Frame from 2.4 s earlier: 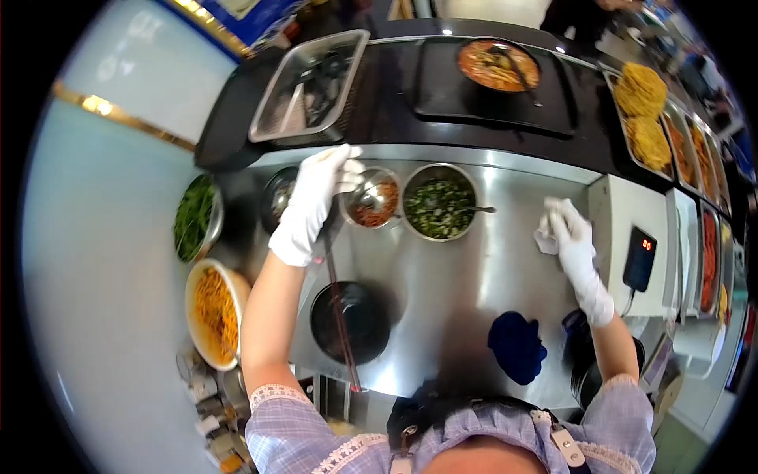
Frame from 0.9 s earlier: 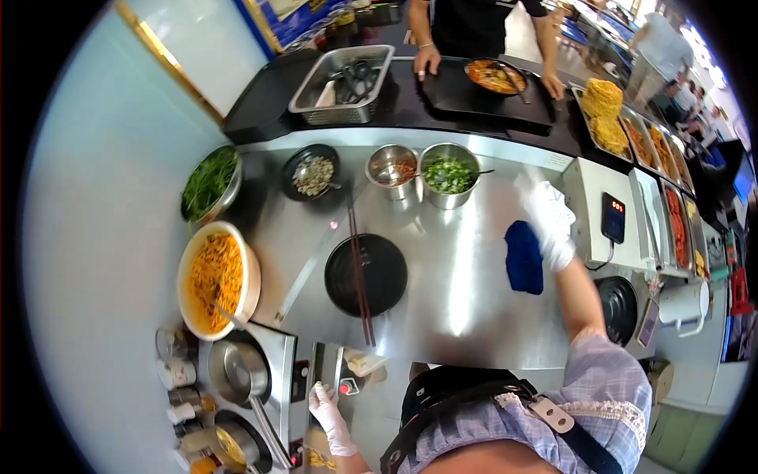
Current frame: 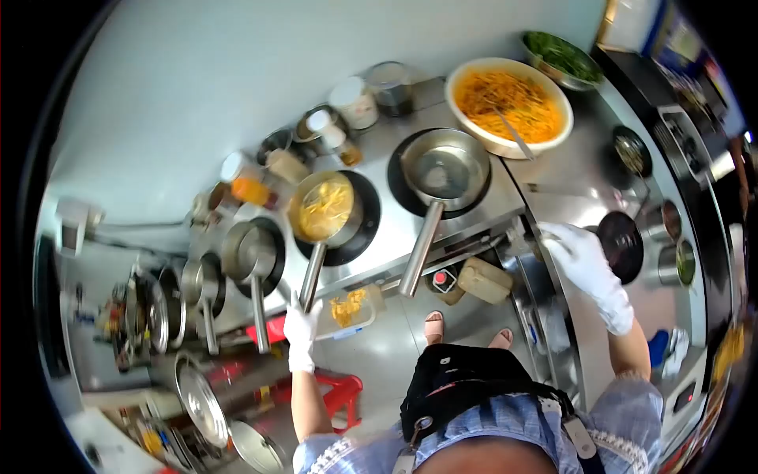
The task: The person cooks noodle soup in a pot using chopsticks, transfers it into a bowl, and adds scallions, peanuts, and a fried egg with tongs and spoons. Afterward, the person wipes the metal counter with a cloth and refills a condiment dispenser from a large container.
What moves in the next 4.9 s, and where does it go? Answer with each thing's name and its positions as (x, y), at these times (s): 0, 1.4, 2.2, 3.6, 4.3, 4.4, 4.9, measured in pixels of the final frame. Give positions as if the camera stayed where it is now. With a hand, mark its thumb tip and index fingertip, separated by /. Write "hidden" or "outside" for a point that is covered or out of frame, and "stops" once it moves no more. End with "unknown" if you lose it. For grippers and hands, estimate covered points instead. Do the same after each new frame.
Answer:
long dark wooden chopsticks: hidden (672, 363) (557, 165) (375, 177) (370, 185) (363, 185) (361, 204)
empty black bowl: (619, 246) (632, 276) (651, 293) stops
left hand: (315, 304)/(292, 294) (614, 265)/(611, 263) (478, 305)/(477, 295) (377, 274)/(380, 278) (378, 279)/(377, 282) (370, 291)/(371, 291) (276, 323)/(267, 314)
right hand: (547, 242)/(544, 227) (668, 370)/(681, 361) (566, 187)/(564, 168) (340, 196)/(339, 193) (335, 202)/(334, 197) (334, 200)/(333, 197) (328, 213)/(328, 213)

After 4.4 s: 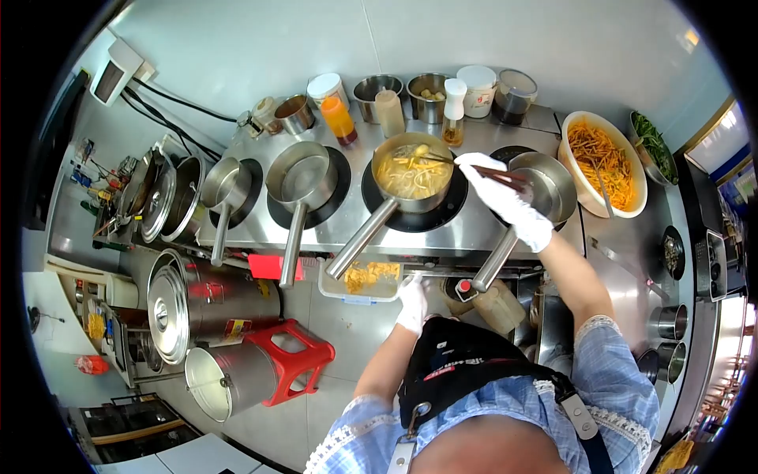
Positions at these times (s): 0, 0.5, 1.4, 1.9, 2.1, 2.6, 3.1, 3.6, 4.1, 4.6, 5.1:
long dark wooden chopsticks: (476, 168) (466, 177) (368, 140) (301, 177) (296, 163) (301, 175) (414, 167) (618, 159) (690, 169) (702, 176) (711, 195)
bunch of leafy green stalks: hidden hidden hidden hidden hidden hidden hidden hidden (670, 140) (686, 137) (680, 127)
left hand: (419, 271)/(417, 272) (327, 263)/(321, 249) (317, 209)/(321, 205) (263, 236)/(267, 233) (260, 236)/(264, 231) (326, 209)/(304, 212) (407, 156)/(410, 168) (637, 190)/(627, 183) (587, 133)/(573, 137) (608, 112)/(607, 114) (663, 110)/(657, 114)
right hand: (463, 168)/(459, 164) (454, 176)/(451, 176) (395, 166)/(385, 159) (307, 194)/(298, 185) (312, 197)/(294, 165) (410, 176)/(419, 172) (557, 166)/(550, 129) (693, 177)/(694, 170) (687, 158)/(685, 159) (703, 171)/(701, 167) (706, 187)/(708, 182)

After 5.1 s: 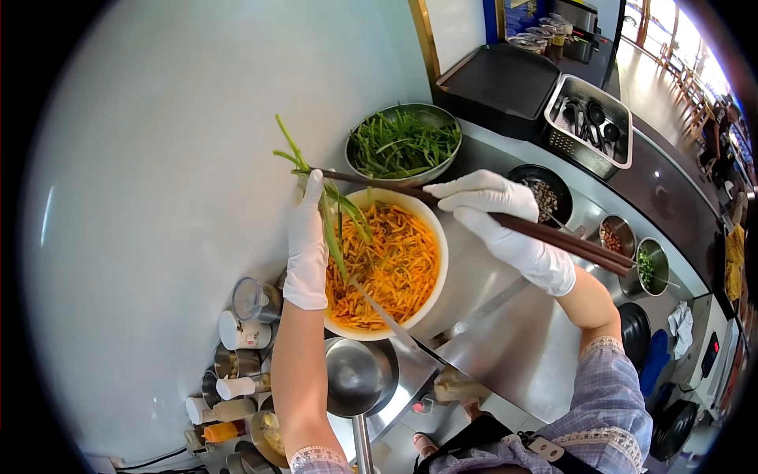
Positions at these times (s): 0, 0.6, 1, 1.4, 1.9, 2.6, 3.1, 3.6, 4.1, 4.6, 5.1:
long dark wooden chopsticks: (474, 210) (491, 133) (469, 142) (486, 113) (285, 436) (295, 466) (295, 459) (276, 446) (234, 436) (243, 423) (464, 216)
bunch of leafy green stalks: (320, 192) (298, 247) (292, 256) (274, 274) (196, 438) (266, 450) (269, 458) (269, 458) (274, 451) (288, 436) (288, 436)
long green vegetable stalk: hidden hidden hidden (362, 101) (185, 432) (250, 462) hidden hidden hidden hidden hidden
left hand: (307, 172)/(316, 177) (287, 233)/(295, 230) (284, 244)/(288, 237) (267, 261)/(270, 251) (191, 425)/(190, 417) (272, 441)/(269, 441) (258, 448)/(256, 444) outside outside outside outside
right hand: (451, 214)/(443, 205) (476, 127)/(474, 126) (448, 139)/(447, 137) (464, 106)/(459, 98) (298, 452)/(294, 432) (289, 468)/(284, 467) (287, 460)/(283, 458) (275, 451)/(277, 450) (238, 450)/(242, 447) (240, 433)/(246, 433) (415, 206)/(402, 204)

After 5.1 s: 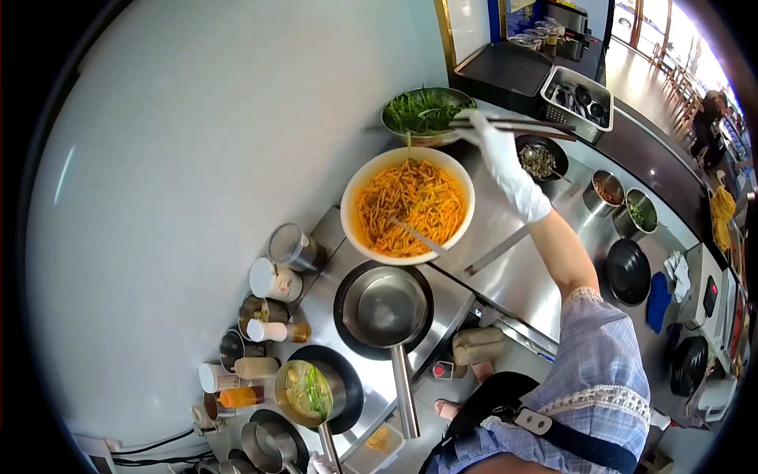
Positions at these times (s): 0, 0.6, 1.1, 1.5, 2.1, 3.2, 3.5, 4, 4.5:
long dark wooden chopsticks: (497, 124) (446, 98) (479, 58) (365, 266) (323, 389) (309, 445) (316, 442) (328, 431) (326, 428)
bunch of leafy green stalks: (314, 390) (314, 390) (314, 390) (314, 390) (314, 390) (293, 411) (293, 413) (298, 406) (300, 412)
small sprig of leafy greens: hidden hidden (387, 54) (247, 310) (293, 408) hidden hidden hidden hidden
left hand: (317, 460)/(318, 455) (336, 439)/(347, 439) (334, 436)/(338, 435) outside outside outside outside outside outside
right hand: (467, 118)/(457, 119) (437, 90)/(435, 92) (474, 49)/(467, 49) (398, 250)/(381, 250) (310, 392)/(312, 391) (299, 447)/(298, 444) (307, 442)/(306, 439) (317, 432)/(315, 429) (318, 433)/(314, 429)

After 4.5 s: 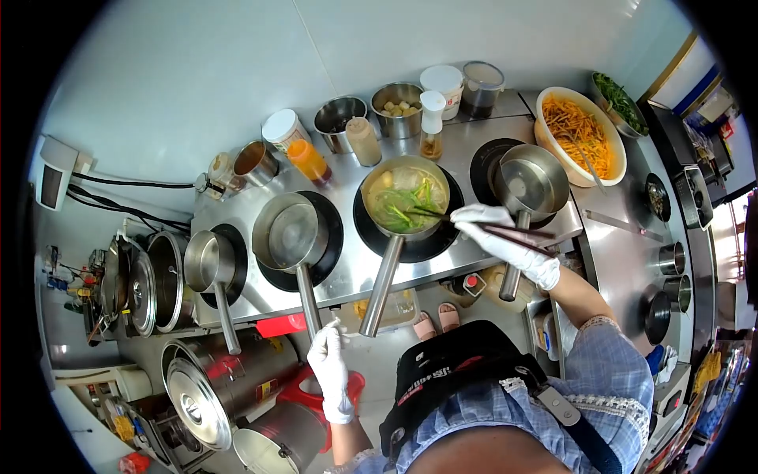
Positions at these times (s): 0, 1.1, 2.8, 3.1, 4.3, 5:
long dark wooden chopsticks: (480, 225) (503, 202) (255, 289) (256, 326) (275, 339) (279, 315)
beige squeeze bottle: (362, 141) (362, 141) (362, 141) (358, 131) (461, 151) (468, 137)
left hand: (333, 330)/(338, 322) (380, 317)/(383, 310) (215, 298)/(222, 295) (213, 324)/(222, 319) (240, 334)/(250, 331) (245, 306)/(255, 305)
right hand: (461, 226)/(457, 221) (484, 201)/(479, 198) (363, 166)/(381, 134) (346, 139)/(359, 112) (436, 164)/(436, 159) (458, 144)/(465, 113)

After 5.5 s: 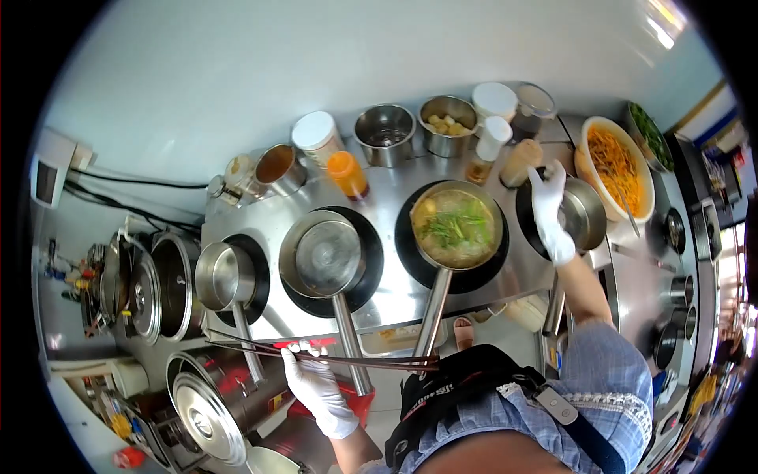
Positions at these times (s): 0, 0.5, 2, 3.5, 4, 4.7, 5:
long dark wooden chopsticks: (320, 358) (302, 372) (335, 378) (499, 345) (527, 270) stops
orange squeeze bottle: (347, 174) (341, 169) (558, 201) (373, 185) stops
left hand: (280, 350)/(294, 348) (259, 368)/(273, 366) (293, 372)/(307, 370) (433, 347)/(441, 319) (403, 348)/(403, 347) (385, 318)/(389, 306) (385, 321)/(384, 309)
right hand: (517, 171)/(540, 158) (333, 186)/(350, 154) (547, 200)/(546, 196) (510, 351)/(500, 346) (521, 272)/(517, 266) (531, 273)/(528, 265) (533, 269)/(529, 262)

